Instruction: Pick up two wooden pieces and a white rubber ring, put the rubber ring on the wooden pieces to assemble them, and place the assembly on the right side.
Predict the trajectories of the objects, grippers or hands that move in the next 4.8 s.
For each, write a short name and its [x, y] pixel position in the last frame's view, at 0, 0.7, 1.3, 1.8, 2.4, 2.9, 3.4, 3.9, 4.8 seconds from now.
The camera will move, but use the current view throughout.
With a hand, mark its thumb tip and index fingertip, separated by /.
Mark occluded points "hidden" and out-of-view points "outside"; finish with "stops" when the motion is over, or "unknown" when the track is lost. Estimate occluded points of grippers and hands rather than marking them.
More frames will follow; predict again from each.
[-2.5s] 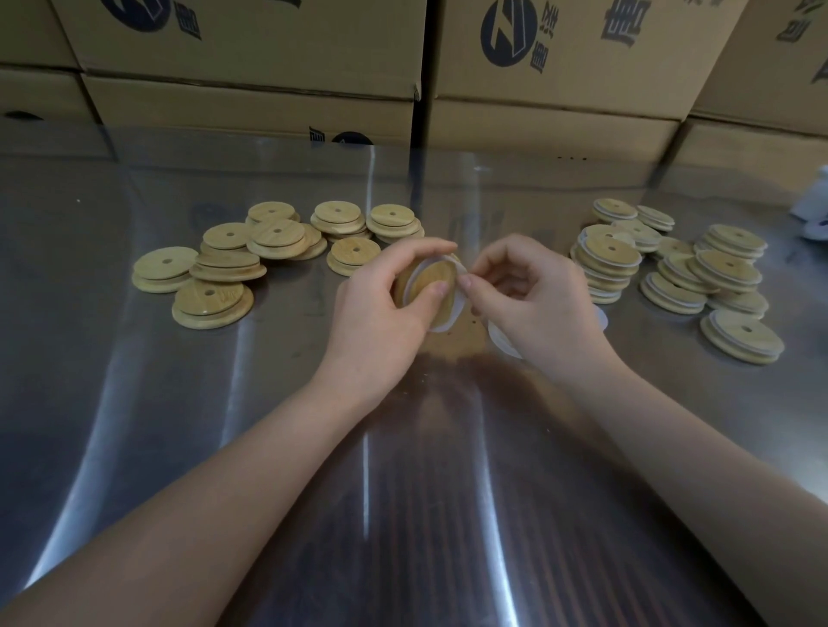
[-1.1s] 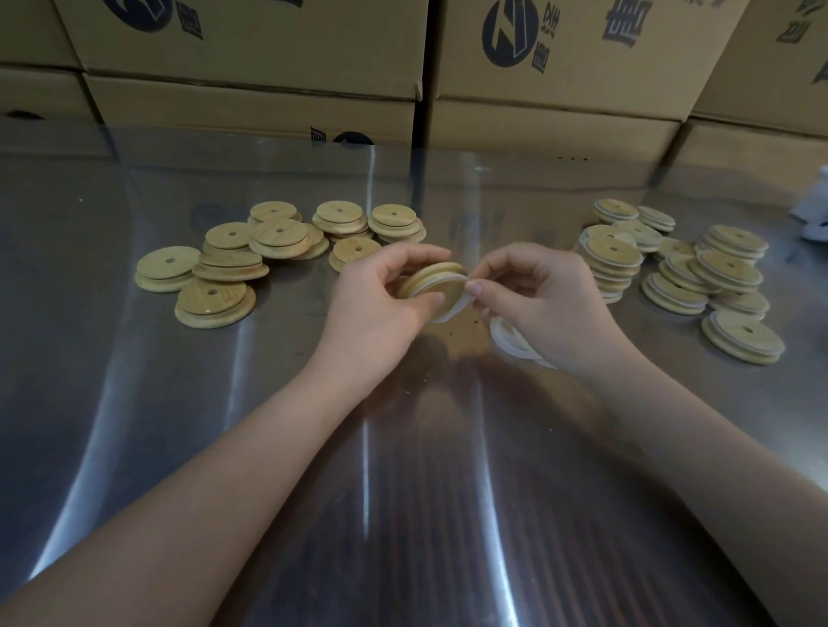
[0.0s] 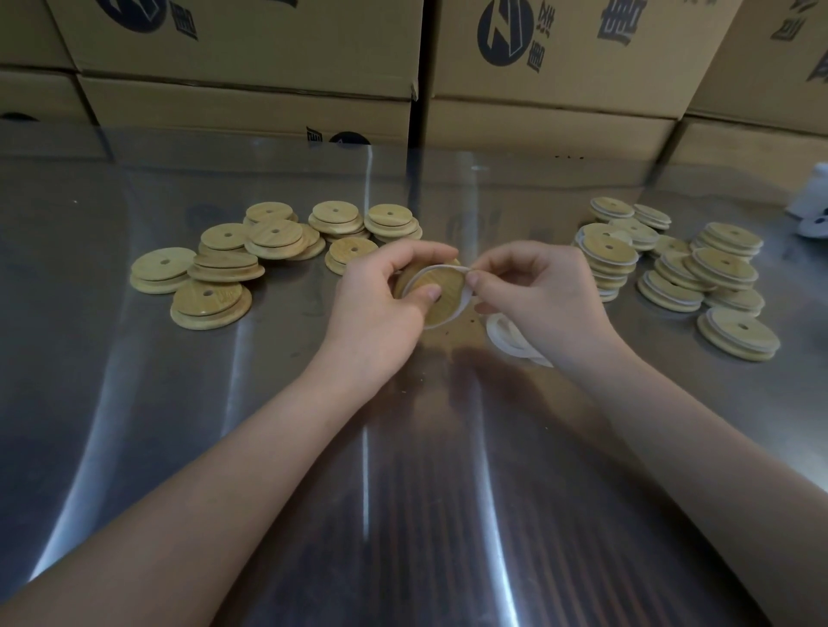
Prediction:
white rubber ring: [437, 296] [441, 297] [435, 290] [437, 301] [437, 298] [435, 289] [433, 285] [446, 295] [441, 279]
left hand: [435, 287]/[460, 247] [435, 293]/[462, 255] [434, 286]/[432, 242] [442, 288]/[455, 257] [443, 297]/[456, 259] [442, 295]/[452, 256] [442, 296]/[454, 256] [431, 266]/[451, 255] [435, 283]/[431, 250]

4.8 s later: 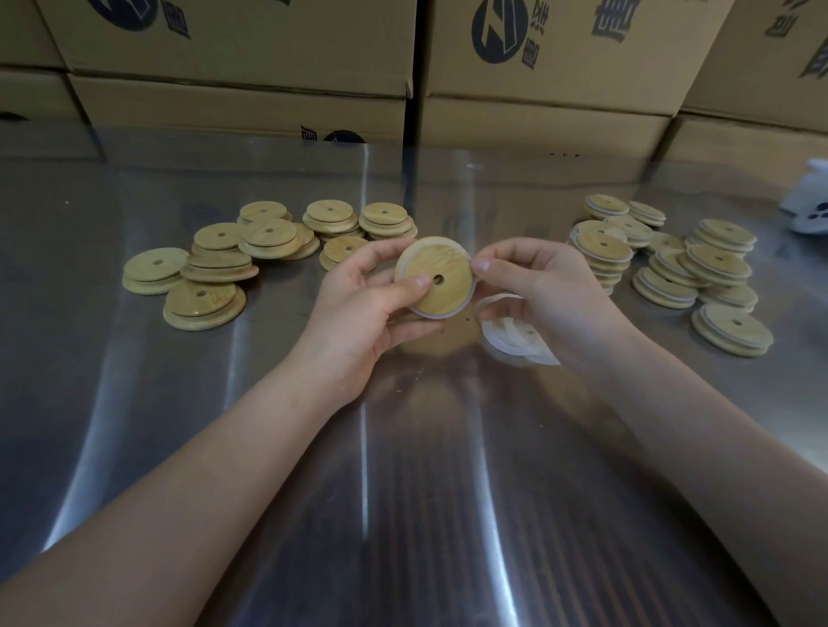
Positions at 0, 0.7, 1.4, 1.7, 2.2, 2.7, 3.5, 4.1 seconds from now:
round wooden lid: [435, 278] [438, 300] [446, 322] [449, 301] [457, 272] [467, 260] [530, 260] [557, 258]
white rubber ring: [435, 278] [439, 300] [446, 321] [449, 300] [457, 273] [468, 259] [530, 259] [557, 257]
stack of wooden lids with rings: [604, 255] [604, 255] [604, 255] [604, 255] [604, 255] [604, 255] [604, 242] [652, 257]
left hand: [429, 282]/[425, 249] [435, 302]/[442, 268] [442, 319]/[454, 278] [442, 300]/[442, 263] [423, 276]/[432, 270] [415, 264]/[420, 258] [413, 290]/[433, 284] [414, 294]/[435, 287]
right hand: [470, 265]/[470, 274] [469, 275]/[471, 285] [470, 267]/[471, 274] [464, 271]/[459, 270] [487, 258]/[478, 273] [489, 248]/[484, 249] [538, 266]/[542, 242] [578, 255]/[576, 239]

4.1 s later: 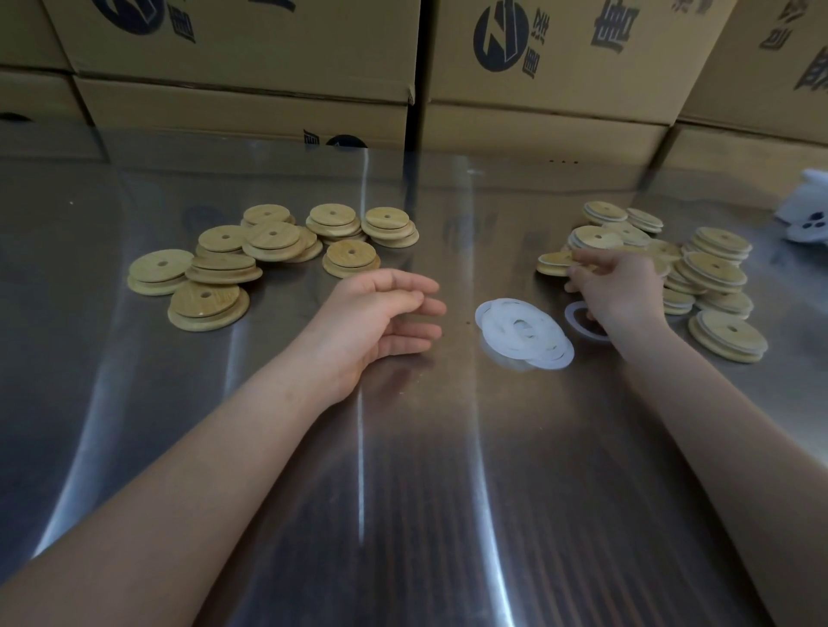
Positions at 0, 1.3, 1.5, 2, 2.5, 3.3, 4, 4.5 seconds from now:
round wooden lid: [224, 268] hidden hidden [322, 281] [354, 285] [383, 272] [409, 292] [408, 295]
white rubber ring: [589, 322] hidden hidden hidden hidden [571, 321] [557, 299] [526, 255]
round wooden lid: [208, 305] [208, 305] [178, 312] hidden hidden [296, 302] stops
round wooden lid: [352, 257] [352, 257] [352, 257] [391, 260] [397, 256] stops
round wooden lid: [276, 239] [276, 239] [277, 237] [337, 243] [352, 252] [347, 254] stops
left hand: [417, 298]/[437, 291] [280, 267]/[274, 219] [285, 275]/[260, 235] [336, 283]/[348, 280] [381, 295]/[343, 227] [409, 301]/[378, 236] [425, 328]/[412, 260] [410, 301]/[409, 258]
right hand: [577, 260]/[575, 245] [536, 279]/[521, 270] [533, 281]/[516, 273] [530, 288]/[509, 279] [533, 279]/[514, 273] [554, 302]/[553, 306] [571, 269]/[566, 270] [550, 233]/[553, 233]

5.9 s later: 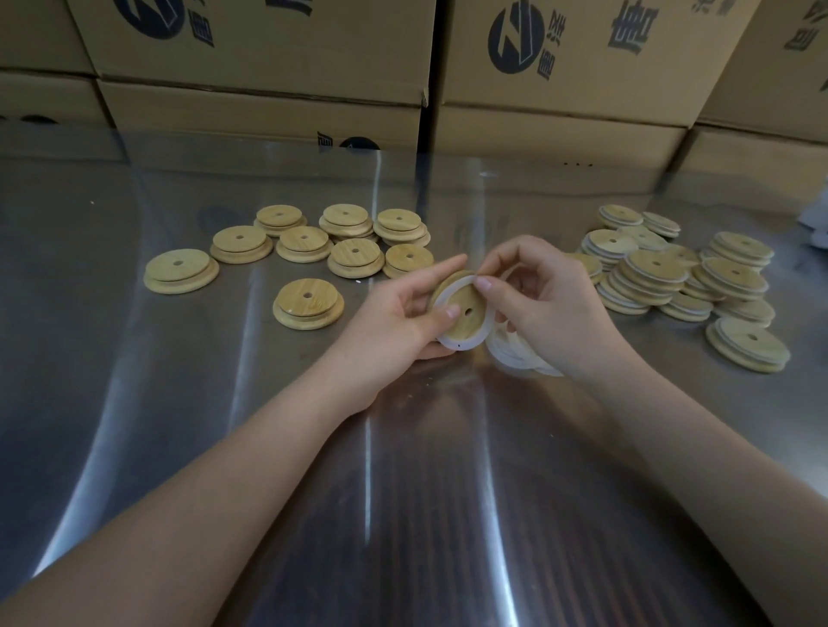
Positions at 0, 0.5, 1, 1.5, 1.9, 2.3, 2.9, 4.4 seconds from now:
round wooden lid: [459, 306] [463, 302] [461, 298] [454, 285] [435, 290] stops
white rubber ring: [463, 313] [467, 309] [465, 305] [462, 298] [443, 304] [442, 300] [437, 293] [442, 301]
left hand: [454, 311]/[463, 257] [450, 309]/[468, 265] [449, 300]/[480, 251] [443, 294]/[459, 240] [451, 296]/[459, 258] [450, 288]/[448, 264] [448, 304]/[457, 268] [445, 273]/[445, 262]
right hand: [475, 277]/[482, 277] [482, 273]/[490, 272] [487, 274]/[492, 274] [489, 273]/[494, 275] [470, 281]/[469, 278] [465, 281]/[477, 283] [470, 289]/[469, 292] [468, 284]/[472, 285]

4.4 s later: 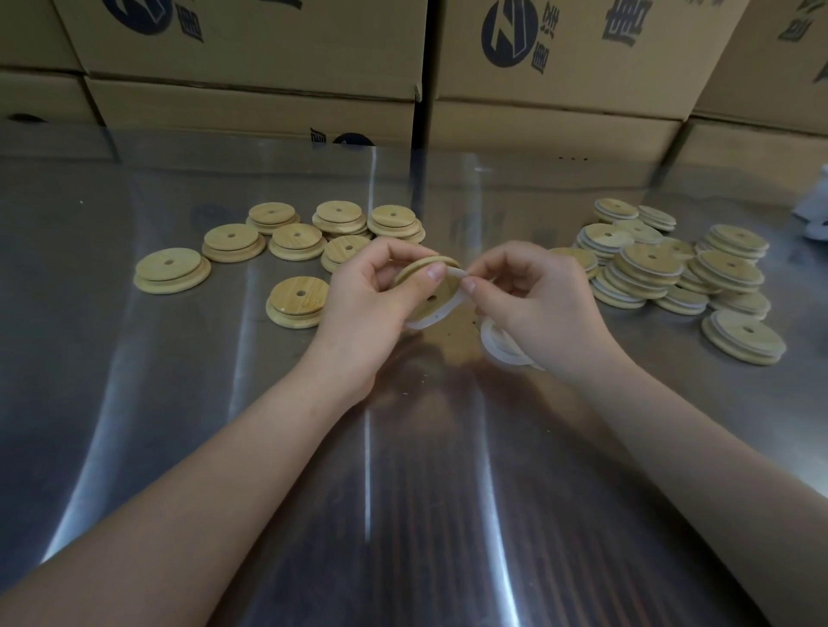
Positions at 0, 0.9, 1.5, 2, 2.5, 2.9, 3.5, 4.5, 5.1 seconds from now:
round wooden lid: [428, 286] [431, 289] [425, 278] [429, 274] [436, 276] [434, 281] [433, 285] [435, 286] [432, 265]
white rubber ring: [436, 297] [440, 292] [438, 283] [440, 282] [441, 283] [440, 293] [437, 287] [441, 292] [435, 278]
left hand: [439, 269]/[439, 258] [454, 297]/[454, 273] [456, 287]/[457, 258] [449, 287]/[455, 261] [453, 293]/[463, 263] [445, 289]/[456, 244] [430, 276]/[453, 245] [441, 296]/[456, 254] [425, 297]/[457, 263]
right hand: [462, 280]/[467, 280] [469, 292]/[472, 293] [460, 288]/[467, 282] [479, 284]/[482, 285] [486, 280]/[488, 280] [477, 278]/[477, 278] [468, 281]/[481, 283] [471, 283]/[475, 285] [479, 275]/[475, 274]

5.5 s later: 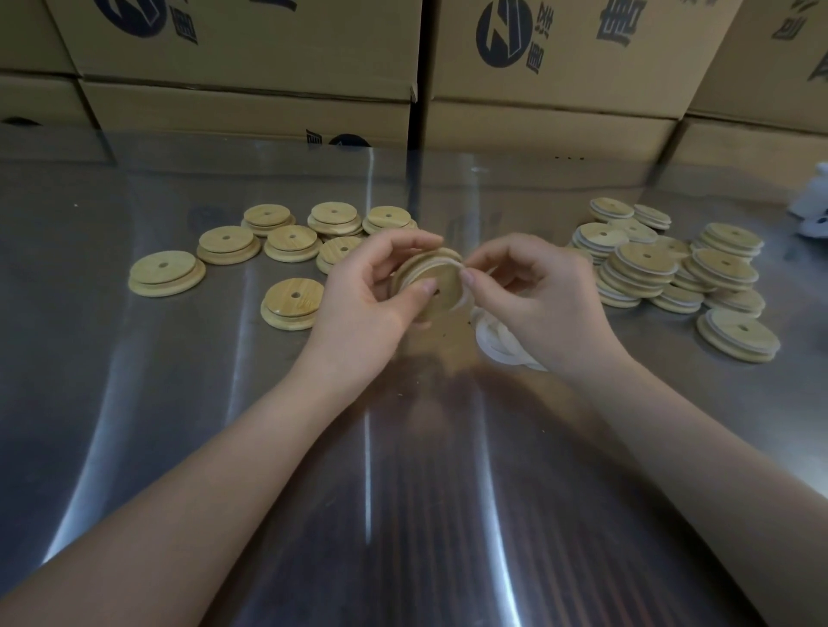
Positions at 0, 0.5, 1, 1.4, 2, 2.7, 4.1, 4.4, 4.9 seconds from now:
round wooden lid: [428, 278] [432, 286] [429, 287] [427, 284] [428, 283] [432, 295] [453, 264] [452, 266] [445, 262]
white rubber ring: [433, 284] [435, 288] [431, 288] [430, 288] [429, 283] [433, 295] [451, 264] [450, 266] [445, 262]
left hand: [433, 287]/[443, 246] [424, 278]/[450, 245] [419, 280]/[444, 238] [420, 283]/[433, 238] [419, 275]/[428, 240] [427, 285]/[434, 256] [416, 274]/[433, 255] [412, 272]/[429, 254] [414, 263]/[429, 245]
right hand: [463, 271]/[465, 270] [468, 269]/[468, 274] [465, 272]/[467, 275] [465, 278]/[468, 278] [469, 276]/[471, 283] [468, 283]/[472, 292] [485, 252]/[466, 267] [487, 254]/[482, 271] [476, 256]/[447, 262]

